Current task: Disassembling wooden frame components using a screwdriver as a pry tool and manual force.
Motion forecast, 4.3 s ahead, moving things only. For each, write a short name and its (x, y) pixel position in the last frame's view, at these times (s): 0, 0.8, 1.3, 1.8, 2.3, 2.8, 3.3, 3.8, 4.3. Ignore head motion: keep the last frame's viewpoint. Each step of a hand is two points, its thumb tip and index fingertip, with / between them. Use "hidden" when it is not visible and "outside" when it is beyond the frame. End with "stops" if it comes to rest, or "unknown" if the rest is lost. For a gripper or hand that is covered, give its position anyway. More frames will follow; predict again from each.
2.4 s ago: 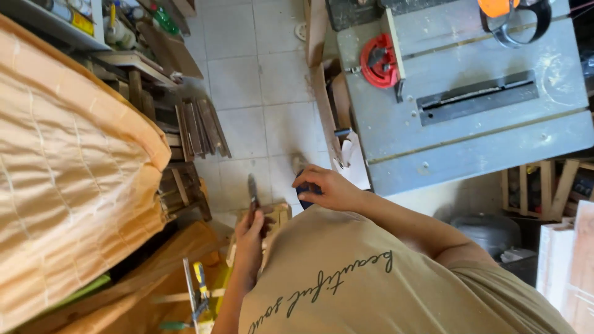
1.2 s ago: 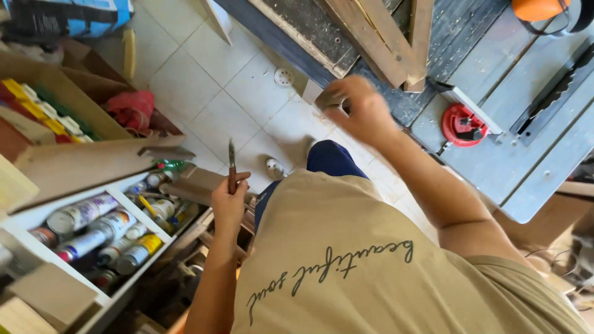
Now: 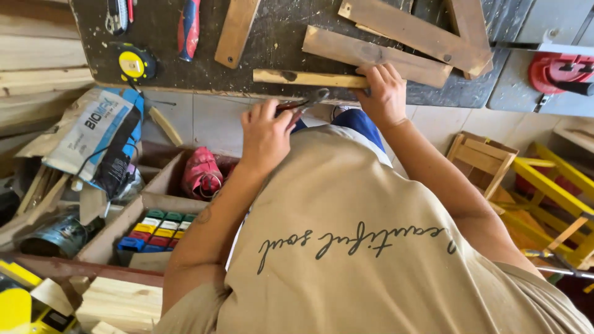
red-handled cutting pliers: (304, 102) (320, 92) (324, 88) (323, 94) (324, 90) (339, 85) (335, 93) (341, 88) (341, 85)
left hand: (291, 126)/(289, 116) (305, 105)/(306, 101) (303, 121)/(305, 115) (313, 127)/(319, 124) (317, 137)/(319, 129) (326, 131)/(334, 121) (309, 113)/(316, 104) (318, 108)/(320, 103) (323, 116)/(323, 117)
right hand: (354, 84)/(360, 73) (351, 85)/(357, 73) (351, 83)/(358, 71) (355, 86)/(358, 77) (355, 84)/(358, 72) (356, 72)/(359, 76) (385, 63)/(382, 67) (378, 60)/(378, 66) (382, 57)/(380, 64)

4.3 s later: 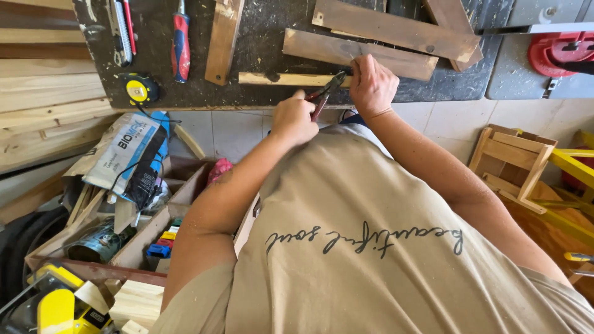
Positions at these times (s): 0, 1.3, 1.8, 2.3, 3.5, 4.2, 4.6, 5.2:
red-handled cutting pliers: (327, 91) (300, 74) (280, 54) (273, 18) (281, 41) (290, 112) (302, 108) (301, 108)
brown wooden slat with dark knot on edge: (312, 80) (313, 89) (302, 91) (302, 91) (304, 55) (318, 42) stops
brown wooden slat with rough pale edge: (359, 53) (359, 53) (359, 53) (359, 53) (363, 55) (303, 96) stops
left hand: (311, 122)/(313, 123) (307, 118)/(309, 110) (290, 96)/(294, 92) (284, 54)/(289, 49) (283, 49)/(271, 55) (282, 131)/(277, 133) (292, 126)/(289, 129) (300, 146)/(303, 139)
right hand: (359, 60)/(359, 68) (352, 71)/(355, 78) (303, 28)/(305, 36) outside (411, 98)/(425, 74) (328, 102)/(334, 91) (330, 105)/(334, 94) (327, 101)/(334, 97)

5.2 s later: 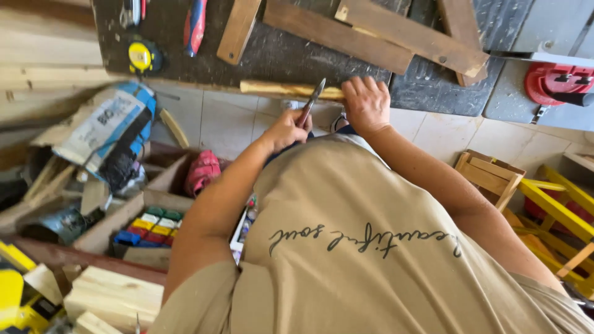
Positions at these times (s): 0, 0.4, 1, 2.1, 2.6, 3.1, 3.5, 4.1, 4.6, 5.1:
red-handled cutting pliers: (312, 101) (315, 97) (312, 97) (320, 10) (307, 30) (323, 93) (326, 90) (322, 96) stops
brown wooden slat with rough pale edge: (313, 91) (313, 91) (313, 88) (316, 83) (316, 83) (315, 81) (314, 77) (314, 82) (313, 78) (312, 77)
left hand: (306, 139)/(310, 132) (299, 128)/(299, 119) (306, 137)/(303, 129) (313, 52)/(308, 61) (296, 64)/(284, 61) (301, 119)/(301, 114) (308, 121)/(311, 120) (302, 126)/(304, 115) (318, 140)/(322, 134) (303, 125)/(303, 114)

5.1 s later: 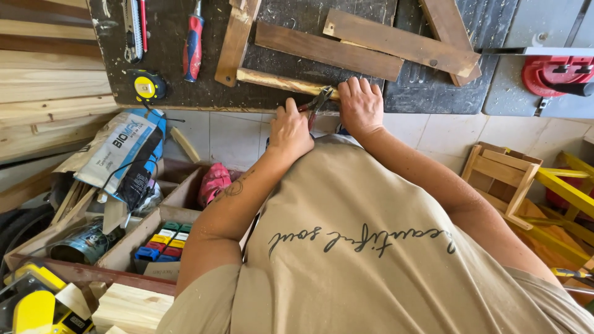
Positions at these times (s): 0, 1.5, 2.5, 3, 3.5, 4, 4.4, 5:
red-handled cutting pliers: (317, 102) (257, 62) (278, 79) (288, 33) (298, 105) (308, 103) stops
brown wooden slat with rough pale edge: (307, 87) (304, 81) (308, 83) (323, 51) (315, 58) stops
brown wooden slat with chipped corner and holes: (402, 43) (400, 42) (435, 23) (348, 90) (323, 94) (319, 93) stops
left hand: (302, 135)/(301, 124) (265, 97)/(275, 85) (283, 103)/(291, 84) (285, 50)/(279, 48) (279, 131)/(280, 127) (292, 124)/(291, 124) (296, 124)/(294, 125) (301, 139)/(304, 132)
right hand: (338, 97)/(345, 95) (407, 68)/(411, 53) (436, 60)/(434, 61) (380, 124)/(391, 120) (346, 105)/(354, 97) (343, 105)/(350, 97) stops

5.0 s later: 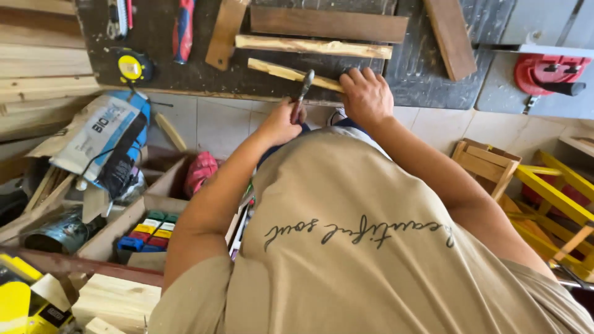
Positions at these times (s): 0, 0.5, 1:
red-handled cutting pliers: (303, 94) (300, 88) (297, 69)
left hand: (297, 129)/(301, 121) (295, 129)/(297, 119) (299, 114)/(300, 108)
right hand: (343, 93)/(347, 89) (339, 91)/(347, 85) (333, 71)/(339, 60)

